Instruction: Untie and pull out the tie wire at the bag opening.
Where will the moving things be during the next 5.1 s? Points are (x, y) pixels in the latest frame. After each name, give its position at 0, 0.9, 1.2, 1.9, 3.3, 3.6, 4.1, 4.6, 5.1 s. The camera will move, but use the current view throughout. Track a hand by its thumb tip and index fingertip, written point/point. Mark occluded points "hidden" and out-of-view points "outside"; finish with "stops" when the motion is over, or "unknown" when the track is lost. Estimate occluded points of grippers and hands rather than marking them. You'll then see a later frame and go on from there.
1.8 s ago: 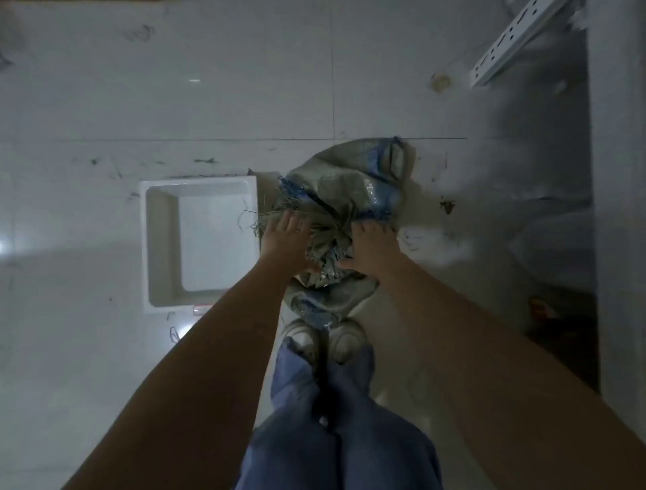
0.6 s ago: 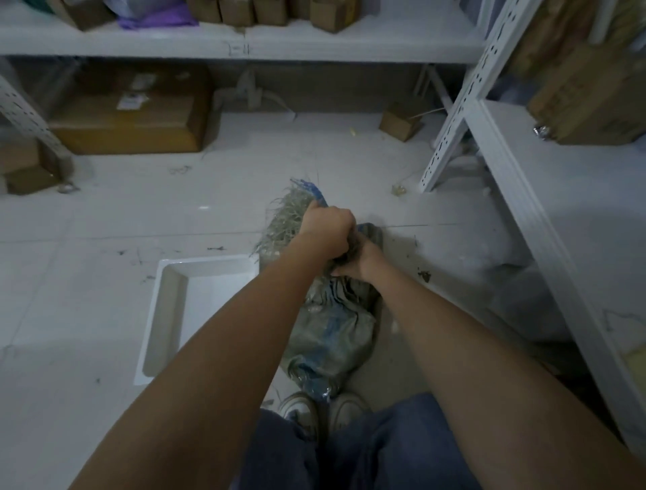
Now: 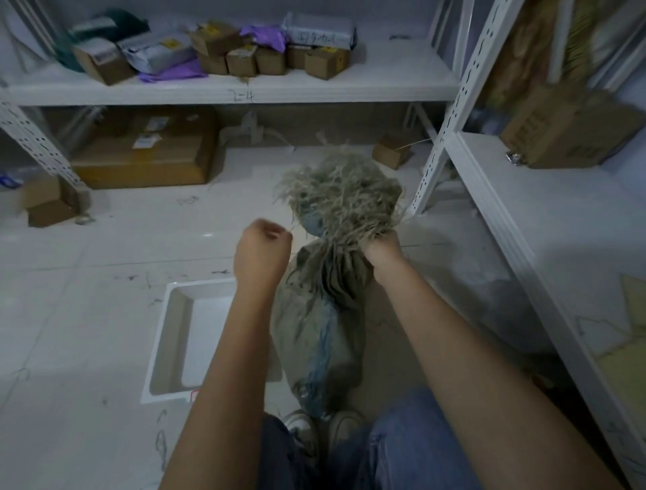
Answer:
green woven bag with blue stripes: (325, 288) (325, 266) (330, 263) (332, 254) (340, 242) (339, 243) (338, 243) (339, 242) (343, 238)
thin metal tie wire: hidden (333, 217) (333, 213) (330, 212) (333, 202) (339, 205) (331, 203) (340, 198) (349, 192)
left hand: (287, 230)/(281, 226) (322, 211)/(326, 218) (320, 208)/(333, 214) (318, 206)/(310, 212) (325, 200)/(316, 199) (334, 197)/(319, 198) (322, 197)/(306, 206) (336, 199)/(332, 191) (335, 198)/(348, 189)
right hand: (363, 236)/(366, 233) (336, 218)/(340, 204) (327, 230)/(335, 210) (341, 209)/(341, 206) (334, 203)/(334, 201) (336, 205)/(335, 201) (329, 203)/(330, 203) (342, 201)/(340, 197) (348, 196)/(346, 187)

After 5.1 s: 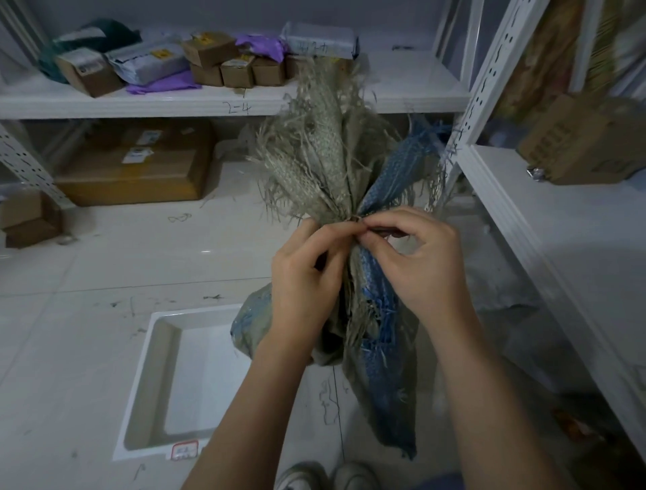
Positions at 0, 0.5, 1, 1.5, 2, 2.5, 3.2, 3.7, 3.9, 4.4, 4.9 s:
green woven bag with blue stripes: (353, 283) (363, 294) (364, 295) (363, 295) (362, 297) (363, 301) (367, 302) (368, 302) (369, 302) (367, 292) (343, 331)
thin metal tie wire: (360, 224) (361, 234) (353, 237) (354, 232) (342, 233) (352, 235) (357, 231) (353, 229) (353, 230) (361, 219) (339, 311)
left hand: (343, 232)/(359, 220) (357, 235)/(363, 223) (344, 232)/(347, 231) (347, 232)/(353, 230) (330, 229)/(334, 232) (346, 231)/(352, 231) (353, 231)/(351, 229) (341, 230)/(340, 234) (345, 232)/(344, 235) (354, 211)/(352, 214) (336, 310)/(335, 313)
right hand: (359, 229)/(357, 217) (360, 236)/(361, 230) (354, 236)/(355, 234) (355, 234)/(354, 227) (351, 235)/(349, 229) (356, 235)/(353, 229) (363, 232)/(359, 226) (368, 232)/(364, 227) (368, 233)/(365, 231) (363, 207)/(367, 204) (339, 317)/(341, 301)

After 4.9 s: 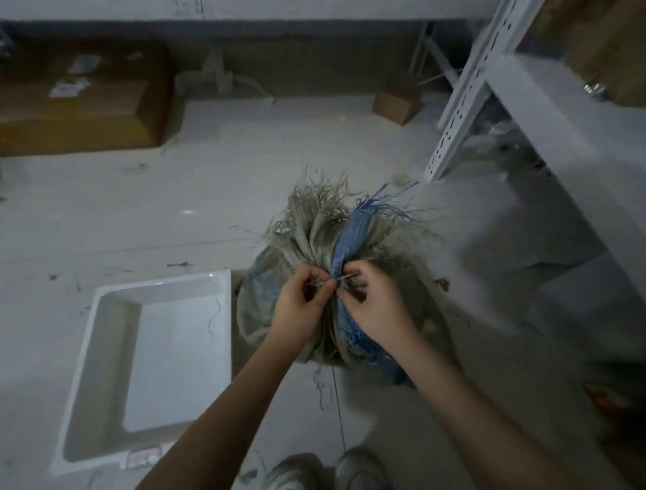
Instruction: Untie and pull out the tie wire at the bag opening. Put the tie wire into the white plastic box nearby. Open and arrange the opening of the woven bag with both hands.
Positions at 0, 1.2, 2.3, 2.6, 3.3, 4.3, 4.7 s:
green woven bag with blue stripes: (341, 303) (343, 309) (343, 309) (343, 309) (343, 309) (335, 319) (338, 305)
thin metal tie wire: (337, 280) (279, 296) (177, 374) (183, 418) hidden (187, 404) hidden
left hand: (333, 279)/(331, 283) (264, 281)/(265, 288) (176, 369)/(169, 372) (167, 396)/(150, 392) (137, 415)/(130, 416) (336, 301)/(325, 307) (319, 277)/(318, 271)
right hand: (337, 287)/(339, 267) (317, 305)/(314, 315) (190, 362)/(190, 368) (188, 395)/(194, 386) (201, 380)/(201, 374) (350, 292)/(355, 303) (359, 261)/(356, 251)

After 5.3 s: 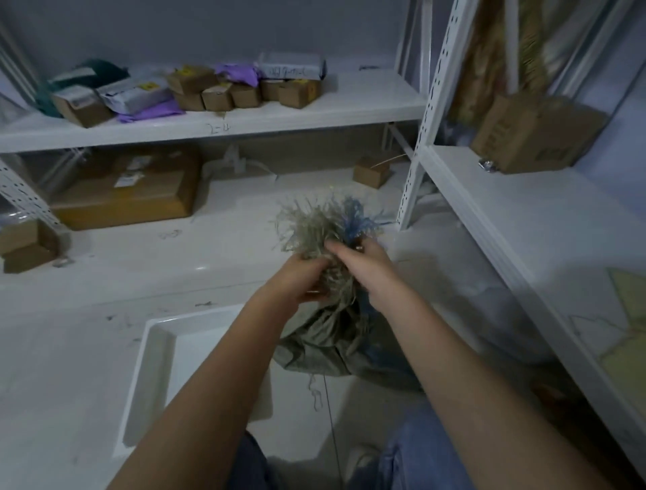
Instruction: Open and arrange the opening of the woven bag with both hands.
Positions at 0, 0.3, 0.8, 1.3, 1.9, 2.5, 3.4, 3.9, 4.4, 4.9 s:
green woven bag with blue stripes: (341, 308) (332, 304) (333, 284) (345, 289) (340, 259) (340, 331) (329, 339) (323, 364) (338, 375) (331, 352)
left hand: (337, 254)/(341, 263) (318, 272)/(308, 278) (297, 271)/(263, 249) (337, 283)/(316, 215) (298, 208)/(292, 202) (312, 270)/(311, 281) (273, 297)/(255, 302) (273, 310)/(267, 279) (333, 362)/(330, 357) (270, 297)/(277, 302)
right hand: (327, 238)/(337, 241) (359, 259)/(355, 245) (384, 224)/(376, 219) (365, 207)/(358, 228) (396, 176)/(412, 145) (312, 283)/(310, 269) (381, 288)/(408, 265) (344, 385)/(353, 329) (379, 396)/(382, 343) (404, 323)/(398, 319)

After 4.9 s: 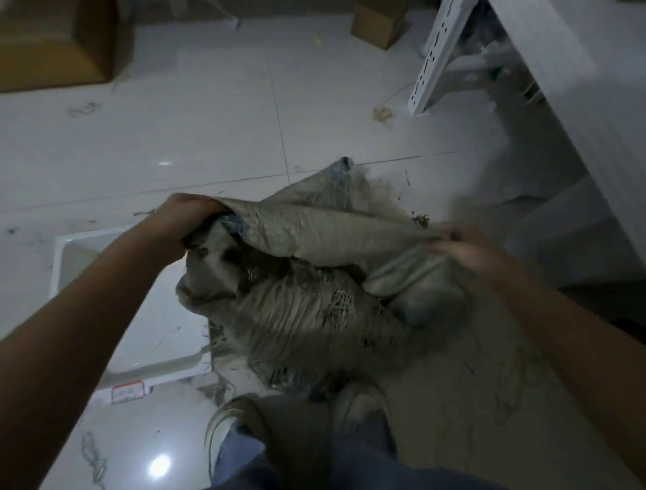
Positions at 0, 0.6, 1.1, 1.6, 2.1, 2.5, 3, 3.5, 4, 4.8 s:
green woven bag with blue stripes: (323, 288) (318, 278) (326, 277) (310, 286) (297, 288) (294, 311) (298, 307) (290, 321) (308, 309) (309, 285)
left hand: (228, 209)/(237, 217) (288, 276)/(270, 218) (274, 224)/(288, 199) (237, 237)/(213, 209) (222, 236)/(235, 217) (220, 244)/(210, 245) (295, 335)/(289, 292) (303, 327)/(283, 330) (270, 365)/(263, 341) (225, 266)/(243, 217)
right hand: (426, 246)/(417, 240) (329, 330)/(343, 290) (373, 345)/(369, 334) (338, 267)/(374, 219) (363, 222)/(353, 223) (357, 236)/(365, 242) (321, 350)/(319, 307) (309, 328)/(317, 302) (386, 279)/(384, 224) (391, 331)/(374, 318)

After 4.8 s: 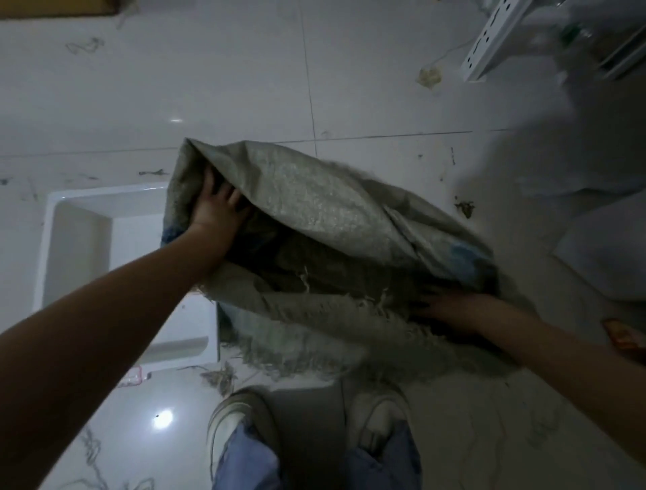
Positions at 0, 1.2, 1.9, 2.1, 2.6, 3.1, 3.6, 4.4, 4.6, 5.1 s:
green woven bag with blue stripes: (333, 273) (343, 286) (351, 283) (352, 282) (353, 300) (357, 296) (360, 281) (332, 299) (328, 300) (343, 292)
left hand: (239, 242)/(263, 187) (271, 206)/(268, 214) (267, 229)/(275, 200) (264, 214)/(282, 206) (318, 237)/(324, 211) (296, 236)/(317, 200) (338, 217)/(337, 201) (277, 198)/(280, 205) (291, 206)/(280, 206) (353, 251)/(392, 239)
right hand: (424, 334)/(403, 315) (394, 206)/(414, 217) (420, 231)/(410, 212) (430, 220)/(415, 209) (384, 227)/(389, 212) (427, 321)/(414, 324) (436, 216)/(468, 194) (420, 216)/(414, 221) (406, 201)/(414, 216) (315, 336)/(330, 344)

